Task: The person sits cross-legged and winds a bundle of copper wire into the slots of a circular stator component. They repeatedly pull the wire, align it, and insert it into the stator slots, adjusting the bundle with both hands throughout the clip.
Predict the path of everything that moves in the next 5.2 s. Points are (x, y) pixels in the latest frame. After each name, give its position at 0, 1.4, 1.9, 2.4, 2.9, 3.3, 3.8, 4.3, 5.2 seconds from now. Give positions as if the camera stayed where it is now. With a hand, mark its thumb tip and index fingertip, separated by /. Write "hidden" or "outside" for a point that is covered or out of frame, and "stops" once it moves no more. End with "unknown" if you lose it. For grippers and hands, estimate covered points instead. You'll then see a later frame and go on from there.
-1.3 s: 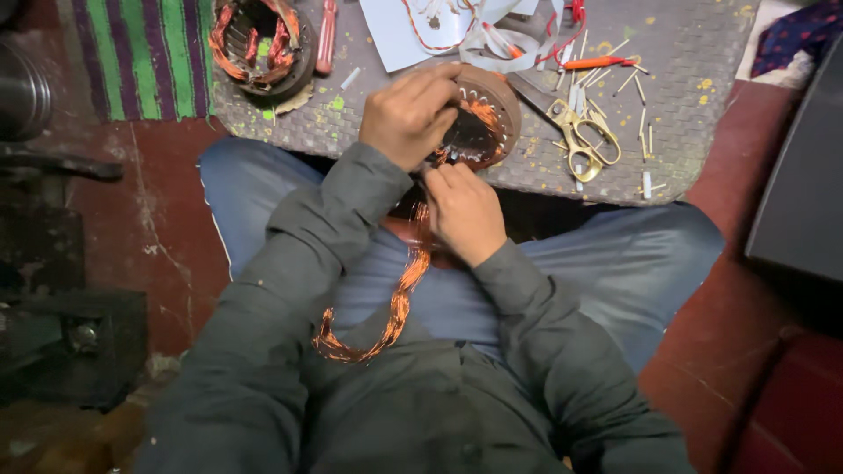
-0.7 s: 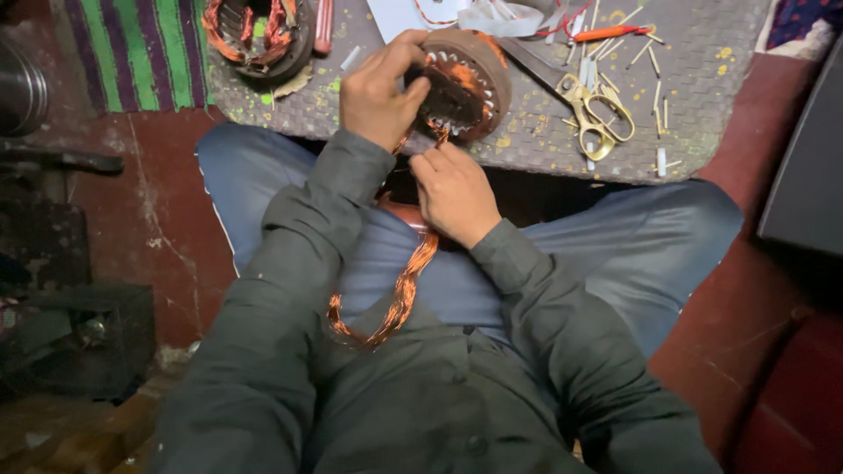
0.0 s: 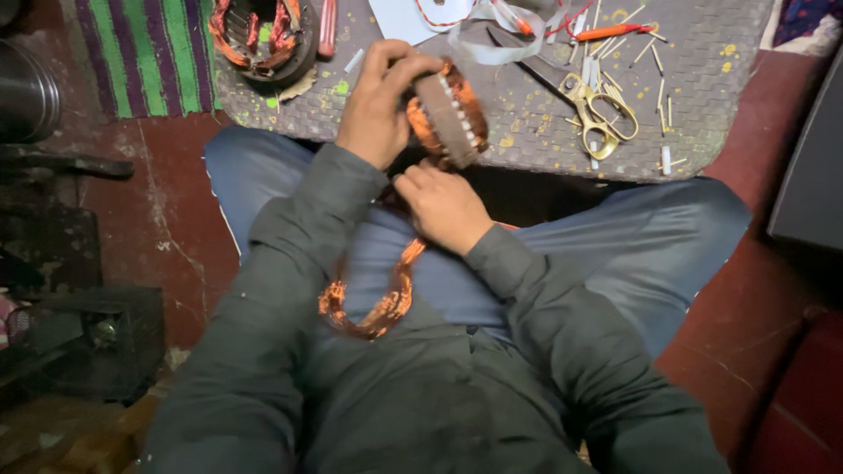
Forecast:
ring-shaped metal stator with copper windings: (448, 116) (404, 113) (408, 129) (424, 148) (423, 144) (423, 147) (420, 139) (420, 135) (454, 108)
looped bundle of copper wire: (398, 283) (358, 249) (357, 244) (372, 240) (372, 239) (373, 243) (366, 242) (363, 243) (381, 242)
left hand: (405, 101)/(433, 59) (400, 92)/(382, 60) (401, 110)/(381, 89) (404, 148)/(403, 142) (414, 138)/(406, 127) (405, 135)/(398, 129) (409, 134)/(396, 120) (412, 132)/(398, 112) (387, 108)/(396, 72)
right hand: (412, 202)/(404, 187) (463, 127)/(466, 122) (468, 138)/(469, 134) (458, 126)/(451, 92) (458, 121)/(455, 107) (458, 117)/(460, 106) (509, 110)/(518, 102) (581, 93)/(585, 89) (521, 82)/(495, 132)

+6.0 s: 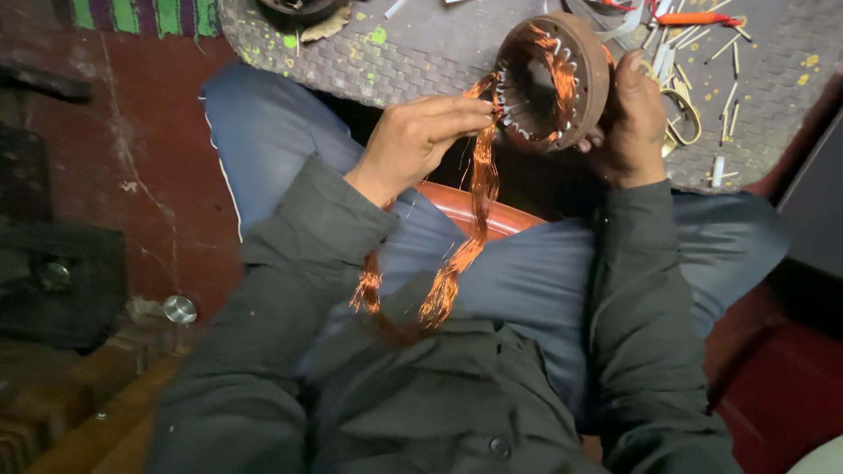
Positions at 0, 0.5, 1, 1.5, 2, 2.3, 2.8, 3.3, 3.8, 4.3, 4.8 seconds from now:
ring-shaped metal stator with copper windings: (553, 83) (552, 83) (551, 84) (553, 82) (557, 81) (532, 89) (471, 95) (480, 92) (480, 94) (482, 93) (474, 91)
looped bundle of copper wire: (428, 237) (427, 233) (429, 233) (431, 233) (434, 231) (427, 231) (400, 236) (406, 234) (400, 239) (408, 235) (400, 232)
left hand: (462, 128)/(484, 116) (470, 104)/(481, 99) (469, 110)/(479, 110) (455, 114)/(476, 115) (467, 119)/(481, 116) (459, 103)/(466, 95) (417, 95)/(422, 97) (425, 96)/(431, 96) (433, 102)/(435, 97) (430, 103)/(434, 101) (422, 109)/(424, 105)
right hand: (641, 56)/(577, 77) (640, 57)/(583, 92) (635, 58)/(587, 100) (636, 57)/(590, 99) (640, 56)/(589, 93) (578, 85)/(552, 78) (599, 90)/(584, 82) (533, 96)/(553, 86) (522, 93)/(517, 95) (521, 99)/(532, 95) (506, 100)/(518, 85)

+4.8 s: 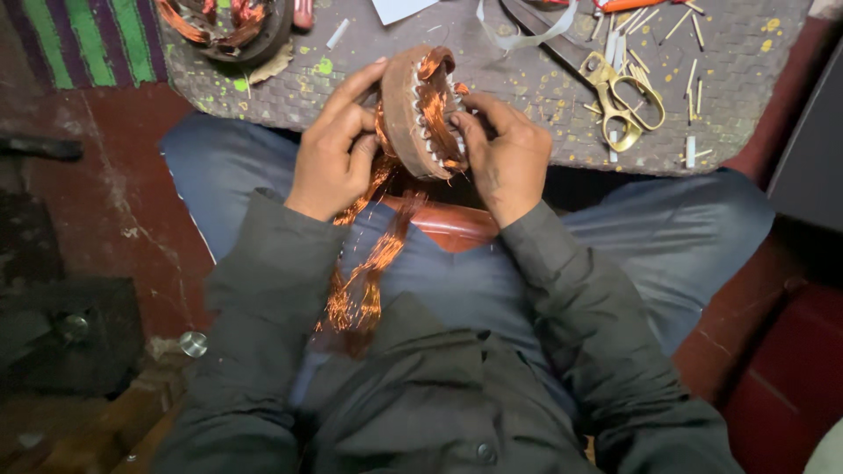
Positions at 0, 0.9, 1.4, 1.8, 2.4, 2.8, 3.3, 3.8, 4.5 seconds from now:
left hand: (371, 137)/(372, 134) (367, 156)/(388, 129) (376, 160)/(375, 154) (380, 159)/(382, 149) (398, 174)/(398, 143) (401, 178)/(397, 146) (401, 178)/(401, 144) (393, 172)/(400, 140) (394, 167)/(404, 135)
right hand: (457, 115)/(468, 99) (450, 130)/(476, 114) (464, 125)/(469, 105) (467, 107)/(473, 110) (474, 106)/(476, 112) (473, 112)/(478, 115) (478, 107)/(483, 113) (486, 106)/(492, 108) (498, 100)/(493, 113)

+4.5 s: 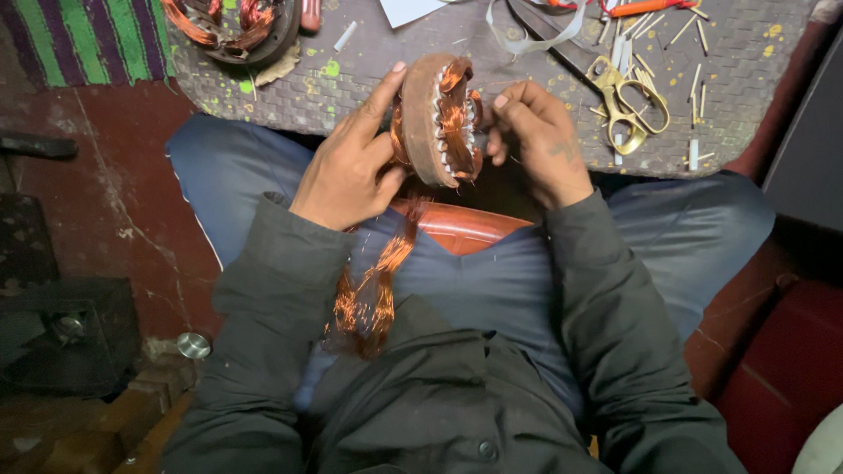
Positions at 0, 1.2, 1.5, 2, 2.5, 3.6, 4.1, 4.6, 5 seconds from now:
ring-shaped metal stator with copper windings: (439, 120) (451, 113) (476, 104) (485, 105) (491, 100) (505, 90) (492, 91) (500, 87) (511, 50)
looped bundle of copper wire: (377, 266) (384, 276) (396, 265) (397, 242) (328, 175) (376, 211) (353, 186) (360, 181) (345, 162)
left hand: (399, 166)/(411, 134) (415, 166)/(404, 146) (436, 163)/(421, 123) (416, 169)/(390, 139) (301, 150)/(298, 142) (219, 226)/(222, 179) (137, 308)/(146, 301) (130, 264)/(133, 248) (441, 110)/(448, 80)
right hand: (502, 100)/(497, 113) (562, 69)/(556, 65) (520, 102)/(502, 92) (552, 87)/(514, 99) (518, 132)/(518, 100) (553, 114)/(537, 71) (529, 124)/(525, 83) (546, 116)/(539, 91) (568, 62)/(563, 38)

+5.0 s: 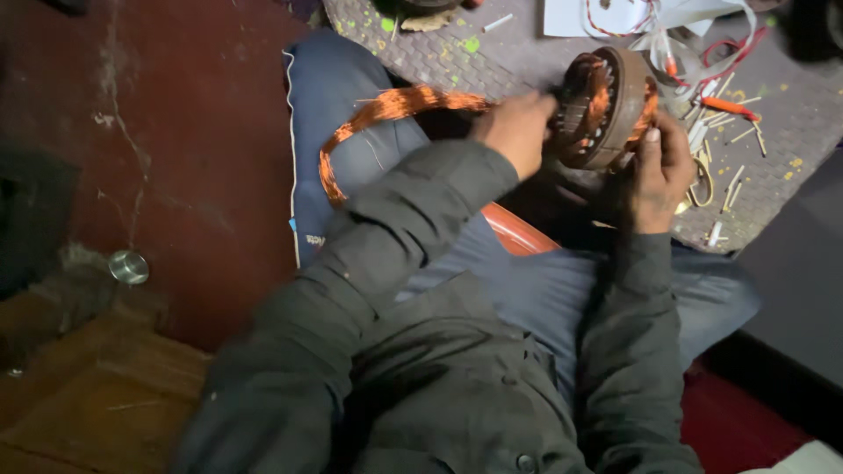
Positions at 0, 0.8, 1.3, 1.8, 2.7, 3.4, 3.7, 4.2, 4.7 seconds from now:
ring-shaped metal stator with copper windings: (605, 109) (611, 139) (610, 135) (617, 142) (612, 140) (601, 136) (601, 136) (608, 134) (597, 137)
looped bundle of copper wire: (421, 145) (431, 193) (432, 194) (430, 193) (433, 177) (427, 165) (423, 170) (416, 158) (417, 160)
left hand: (534, 133)/(552, 112) (584, 184)/(572, 157) (580, 185)/(573, 154) (581, 188)/(575, 156) (583, 194)/(587, 160) (545, 166)/(547, 140) (525, 182)/(537, 155) (562, 134)/(545, 130) (550, 131)/(540, 132)
right hand: (652, 135)/(649, 117) (618, 137)/(638, 116) (606, 128)/(615, 115) (627, 138)/(646, 123) (679, 150)/(648, 135) (670, 134)/(642, 125) (672, 131)/(642, 122) (679, 131)/(647, 127) (661, 131)/(638, 130)

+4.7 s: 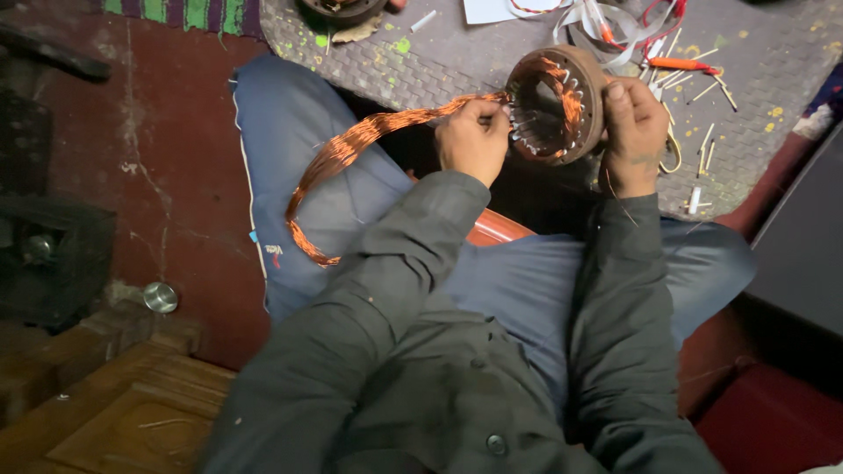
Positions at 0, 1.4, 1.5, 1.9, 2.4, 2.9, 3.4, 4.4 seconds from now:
ring-shaped metal stator with copper windings: (556, 105) (561, 110) (559, 100) (551, 100) (554, 99) (555, 98) (565, 90) (557, 105)
looped bundle of copper wire: (379, 155) (359, 132) (364, 131) (363, 136) (365, 136) (364, 137) (366, 140) (359, 136)
left hand: (506, 107)/(499, 110) (592, 98)/(605, 42) (583, 91)/(602, 30) (573, 89)/(592, 36) (569, 91)/(589, 35) (569, 88)/(588, 33) (482, 65)/(481, 50) (485, 88)/(492, 79)
right hand: (617, 88)/(599, 91) (623, 90)/(597, 86) (623, 84)/(603, 69) (552, 105)/(569, 83) (553, 107)/(562, 82) (553, 101)/(563, 86) (567, 98)/(584, 78) (548, 113)/(566, 99)

